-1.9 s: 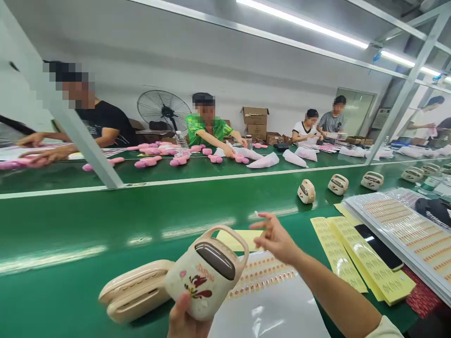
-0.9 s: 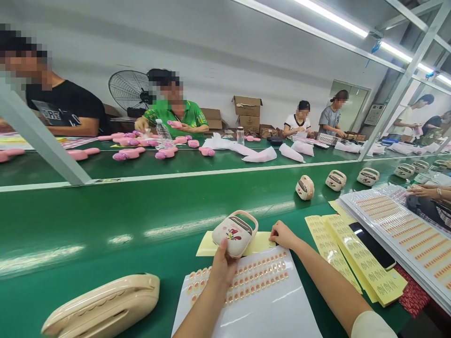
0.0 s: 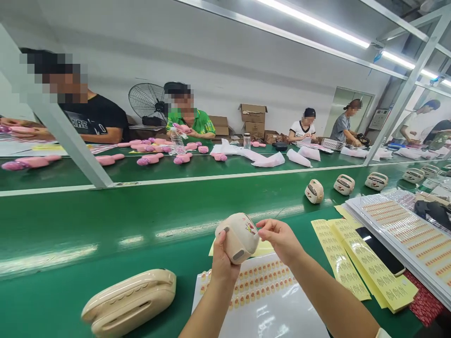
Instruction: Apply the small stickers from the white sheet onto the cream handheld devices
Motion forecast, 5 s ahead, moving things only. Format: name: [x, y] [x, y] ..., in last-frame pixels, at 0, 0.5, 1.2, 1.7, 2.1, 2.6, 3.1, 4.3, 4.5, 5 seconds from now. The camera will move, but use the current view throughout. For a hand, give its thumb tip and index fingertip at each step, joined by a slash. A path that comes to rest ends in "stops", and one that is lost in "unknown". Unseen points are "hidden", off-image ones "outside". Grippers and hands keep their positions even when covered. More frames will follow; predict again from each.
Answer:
cream handheld device with handle: [237, 237] [237, 240] [239, 238] [243, 239] [239, 236] [240, 239] [242, 242] [248, 243] [256, 250] [205, 283]
left hand: [224, 229]/[228, 222] [233, 228]/[222, 225] [228, 229]/[232, 227] [239, 237]/[236, 232] [237, 233]/[233, 227] [237, 236]/[233, 230] [238, 240]/[237, 233] [225, 237]/[239, 226] [234, 246]/[247, 232] [163, 299]/[187, 265]
right hand: [258, 233]/[263, 236] [243, 238]/[249, 240] [263, 229]/[265, 231] [276, 250]/[278, 250] [277, 244]/[279, 246] [276, 249]/[278, 250] [276, 250]/[279, 251] [284, 272]/[282, 261] [275, 238]/[274, 247] [254, 260]/[252, 263]

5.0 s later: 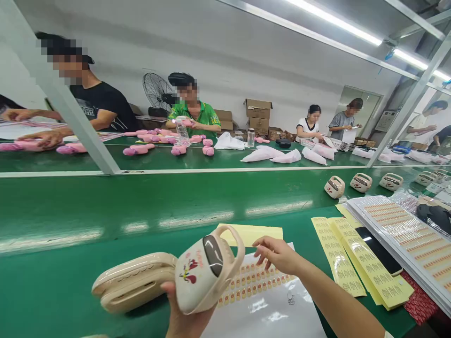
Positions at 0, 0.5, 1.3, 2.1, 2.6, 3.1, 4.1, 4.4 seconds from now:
cream handheld device with handle: [206, 270] [147, 289] [160, 297] [168, 294] [176, 288] [164, 291] [217, 293] [216, 296]
left hand: [167, 282]/[189, 252] [78, 318]/[140, 261] [175, 279]/[192, 263] [179, 279]/[195, 262] [174, 277]/[201, 263] [163, 278]/[195, 264] [236, 303]/[219, 276] [237, 304]/[221, 278]
right hand: [254, 252]/[252, 254] [214, 270]/[212, 268] [213, 272]/[218, 268] [211, 275]/[207, 253] [231, 235]/[224, 239] [212, 266]/[217, 269] [233, 269]/[243, 271] [234, 274]/[242, 279]

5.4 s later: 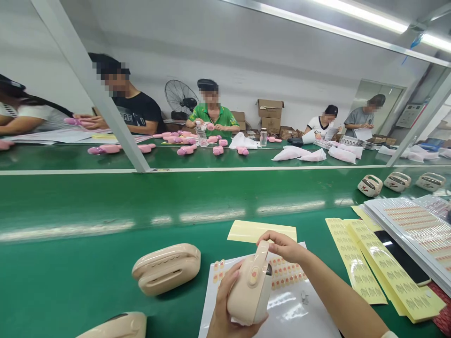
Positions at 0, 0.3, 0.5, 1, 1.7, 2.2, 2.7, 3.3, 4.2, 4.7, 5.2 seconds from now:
cream handheld device with handle: [252, 286] [286, 215] [305, 191] [314, 190] stops
cream handheld device with handle: [166, 269] [166, 269] [166, 269] [172, 256] [190, 271] [196, 271] [202, 269] [208, 265] [206, 268] [212, 267] [180, 267]
left hand: [263, 312]/[239, 275] [237, 295]/[233, 265] [201, 288]/[191, 265] [198, 261]/[170, 246] [139, 288]/[176, 251] [173, 279]/[185, 252] [178, 277]/[197, 254] [186, 274]/[201, 254] [190, 269]/[206, 253] [206, 267]/[218, 252] [139, 285]/[166, 252]
right hand: [263, 250]/[258, 250] [286, 208]/[285, 211] [306, 187]/[305, 189] [282, 200]/[282, 190] [231, 236]/[231, 243] [218, 259]/[223, 265] [218, 261]/[223, 269] [221, 259]/[227, 266] [211, 268]/[221, 236] [225, 252]/[226, 249] [220, 269]/[221, 258]

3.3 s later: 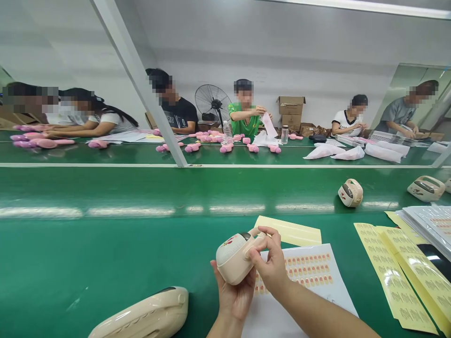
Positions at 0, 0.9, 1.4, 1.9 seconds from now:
cream handheld device with handle: [239, 256] [237, 258] [242, 257] [216, 254]
left hand: [219, 261]/[232, 245] [222, 256]/[235, 244] [234, 256]/[245, 244] [185, 264]/[204, 239]
right hand: [249, 251]/[255, 259] [241, 259]/[249, 229] [253, 245]/[253, 243] [246, 260]/[246, 250]

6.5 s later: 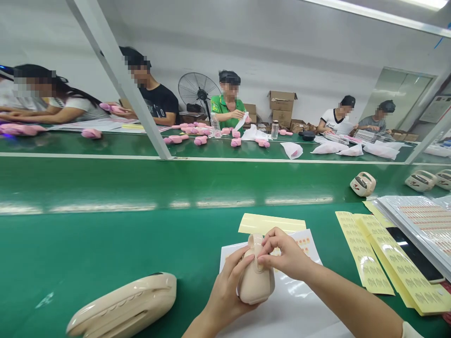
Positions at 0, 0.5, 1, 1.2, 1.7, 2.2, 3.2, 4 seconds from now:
cream handheld device with handle: [255, 271] [259, 268] [265, 268] [268, 269] [269, 273] [271, 279] [350, 187] [350, 187]
white sheet of small orange stickers: [278, 291] [278, 291] [278, 291] [278, 291] [278, 291] [278, 291] [275, 271] [269, 269]
left hand: [258, 291]/[253, 256] [260, 294]/[253, 257] [255, 294]/[251, 263] [256, 292]/[253, 264] [260, 293]/[255, 265] [260, 319]/[250, 265] [262, 269]/[262, 242] [278, 275]/[279, 236]
right hand: [256, 263]/[263, 263] [257, 263]/[259, 267] [250, 274]/[250, 239] [252, 272]/[250, 240] [259, 265]/[252, 236] [261, 263]/[254, 247] [312, 238]/[315, 240] [325, 241]/[279, 248]

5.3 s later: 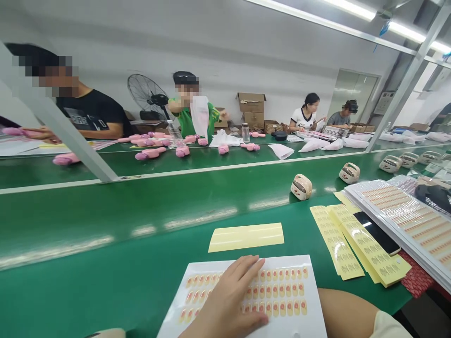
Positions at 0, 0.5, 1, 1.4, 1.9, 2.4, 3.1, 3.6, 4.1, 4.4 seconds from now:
white sheet of small orange stickers: [247, 302] [244, 293] [248, 292] [247, 290] [247, 291] [249, 291] [250, 291] [253, 291] [258, 290] [258, 291]
left hand: [258, 317]/[264, 262] [237, 288]/[249, 263] [266, 265]/[267, 256] [266, 264]/[266, 266] [265, 260]/[256, 271] [274, 255]/[264, 267] [252, 259]/[246, 267] [246, 267]/[243, 263] [234, 268]/[235, 264] [230, 267]/[225, 268]

